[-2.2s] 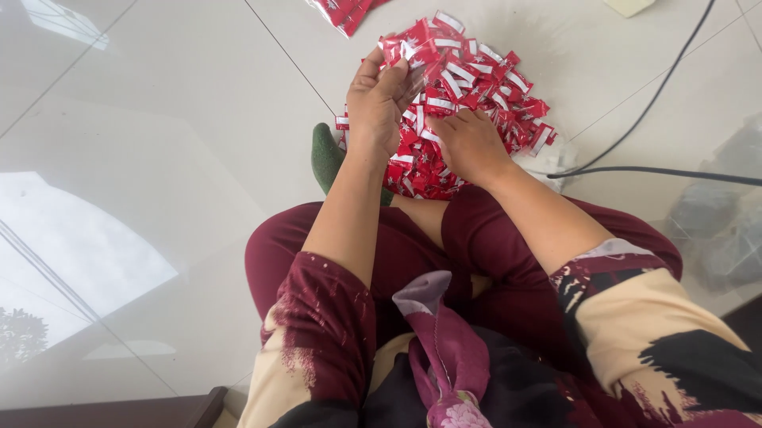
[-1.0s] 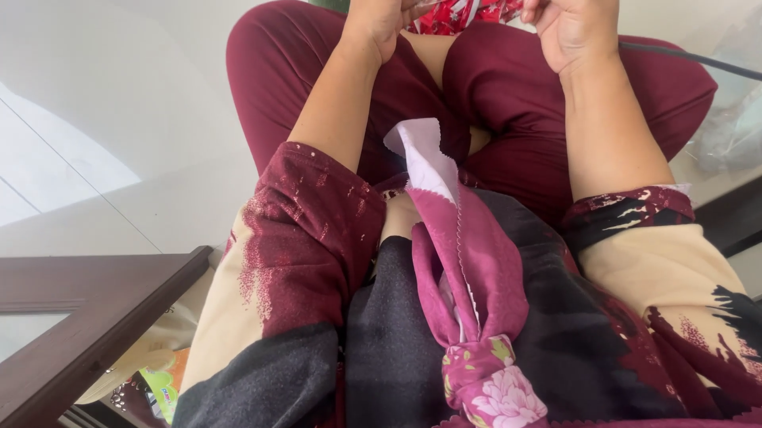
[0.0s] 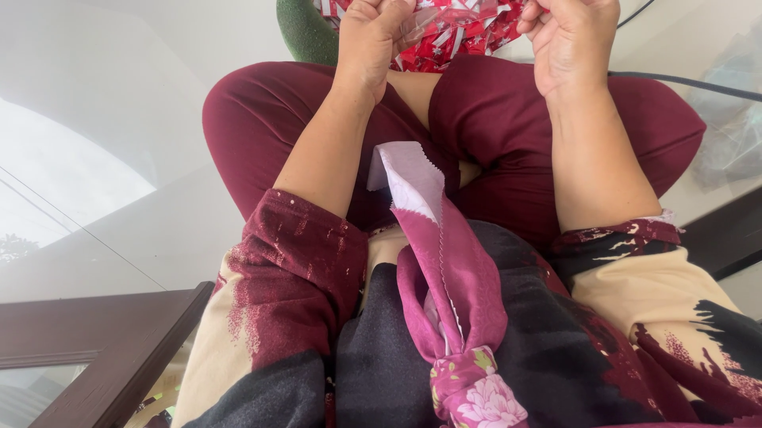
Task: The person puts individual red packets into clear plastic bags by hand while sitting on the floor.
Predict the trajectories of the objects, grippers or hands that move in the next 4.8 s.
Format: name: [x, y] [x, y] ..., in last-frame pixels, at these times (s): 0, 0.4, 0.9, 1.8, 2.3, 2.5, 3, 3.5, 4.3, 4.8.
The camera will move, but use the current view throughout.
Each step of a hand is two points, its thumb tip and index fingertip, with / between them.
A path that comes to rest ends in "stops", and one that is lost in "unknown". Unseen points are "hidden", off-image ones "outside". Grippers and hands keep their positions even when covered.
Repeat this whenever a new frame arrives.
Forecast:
clear plastic bag with red packets: [450, 10] [451, 8] [454, 6] [446, 6] [445, 12] [444, 13] [437, 17] stops
small red packet: [508, 0] [506, 1] [507, 0] [484, 4] [474, 15] [470, 21] [464, 25] [462, 29] [460, 25] [458, 22]
left hand: [415, 4]/[385, 22] [413, 4]/[404, 8] [407, 2]/outside [407, 3]/outside [411, 6]/outside [416, 8]/outside [438, 36]/[421, 9] [433, 33]/[422, 2] [433, 25]/[423, 2] [428, 20]/outside
right hand: outside outside outside [505, 4]/[500, 9] [494, 12]/[497, 13] [488, 18]/[491, 15] [481, 18]/[485, 19] [480, 26]/[483, 25] [483, 16]/[475, 18] [473, 26]/[470, 29]

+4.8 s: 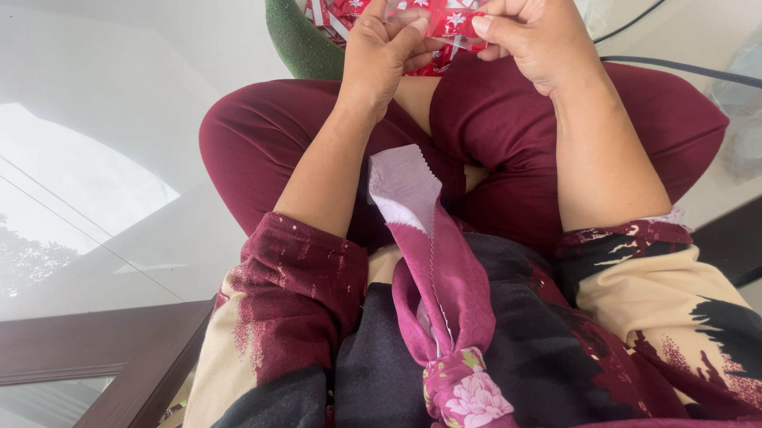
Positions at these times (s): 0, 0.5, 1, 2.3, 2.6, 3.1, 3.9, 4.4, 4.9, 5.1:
clear plastic bag with red packets: [433, 15] [427, 12] [427, 7] outside outside outside outside outside outside outside
small red packet: [456, 21] [449, 20] [448, 16] outside outside outside outside outside outside outside
left hand: [424, 21]/outside [416, 18]/[403, 1] [425, 24]/outside outside outside outside outside outside outside outside
right hand: [473, 24]/[470, 27] [472, 29]/[459, 26] [462, 20]/[470, 35] outside outside outside outside outside outside outside

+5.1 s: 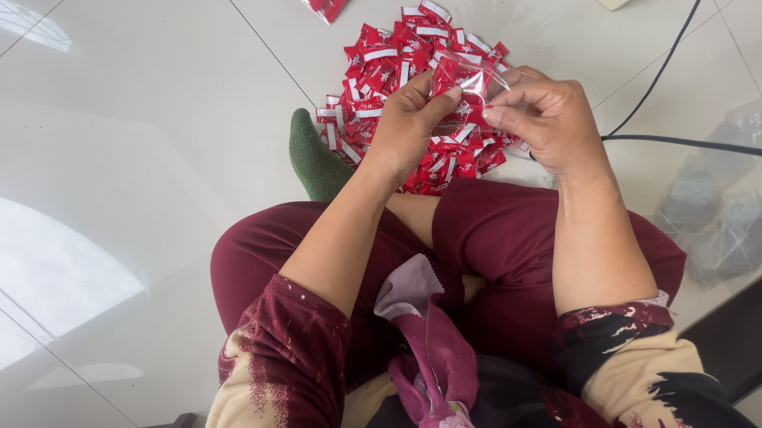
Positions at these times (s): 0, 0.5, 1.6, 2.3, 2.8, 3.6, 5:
small red packet: [474, 109] [475, 109] [465, 118] [461, 119] stops
left hand: [458, 92]/[465, 90] [464, 94]/[469, 91] [454, 98]/[461, 98] [442, 82]/[442, 106] [440, 83]/[440, 108] [432, 88]/[443, 96] [434, 87]/[447, 98]
right hand: [483, 114]/[487, 113] [493, 108]/[497, 100] [486, 114]/[466, 99] [485, 114]/[470, 108] [486, 109]/[468, 96] [491, 106]/[465, 103] [537, 80]/[465, 103]

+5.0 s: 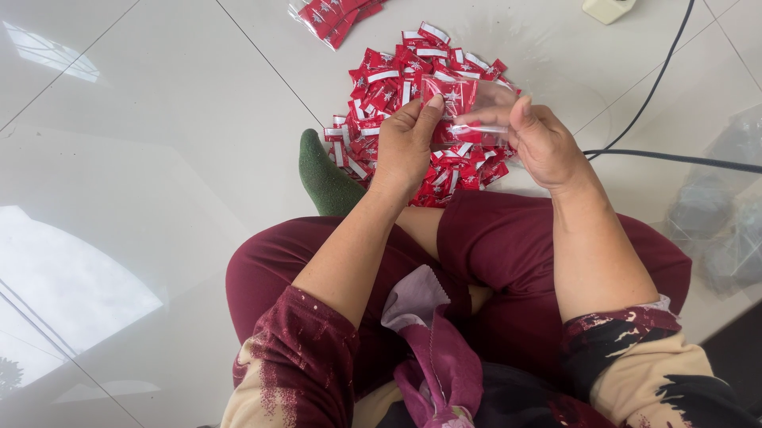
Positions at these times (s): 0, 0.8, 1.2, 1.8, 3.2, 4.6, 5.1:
small red packet: [456, 133] [455, 131] [457, 129] [467, 126] [458, 123] [470, 118] [461, 117]
left hand: [432, 104]/[446, 113] [431, 102]/[445, 115] [437, 102]/[449, 112] [443, 107]/[452, 107] [439, 99]/[434, 126] [450, 103]/[462, 99] unknown
right hand: [526, 94]/[461, 118] [526, 103]/[464, 114] [526, 100]/[462, 105] [526, 95]/[464, 98] [522, 108]/[471, 114] [525, 101]/[478, 101] unknown

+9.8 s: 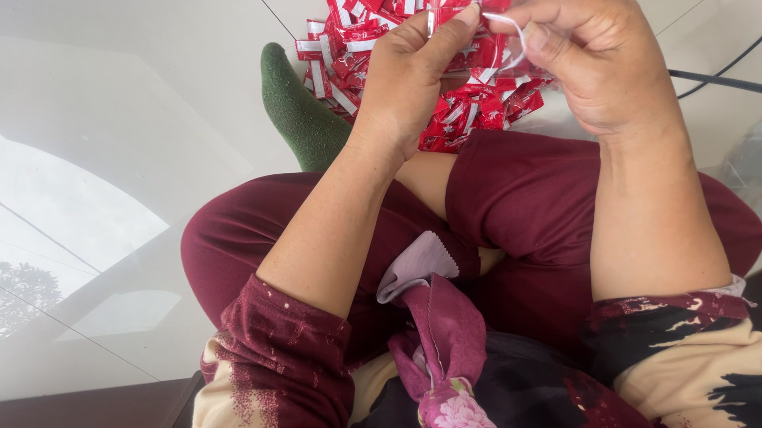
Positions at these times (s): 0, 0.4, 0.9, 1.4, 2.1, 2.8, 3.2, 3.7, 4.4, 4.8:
clear plastic bag with red packets: [485, 38] [482, 38] [479, 37] [478, 35] [479, 36] [476, 28] [471, 27] [476, 29] [471, 24] [474, 23]
left hand: [471, 15]/[486, 22] [474, 21]/[484, 18] [456, 6]/[448, 42] [456, 7]/[458, 41] [453, 3]/[446, 44] outside/[479, 4] [466, 5]/outside [479, 16]/[485, 13] [464, 12]/[475, 5] [473, 15]/[480, 7]
right hand: [522, 31]/[501, 21] [520, 30]/[495, 8] [501, 40]/[485, 18] [514, 33]/[495, 3] [547, 28]/[514, 16] [512, 24]/[499, 26] [515, 24]/[503, 20] [519, 17]/[503, 1] [521, 14]/outside [517, 20]/outside

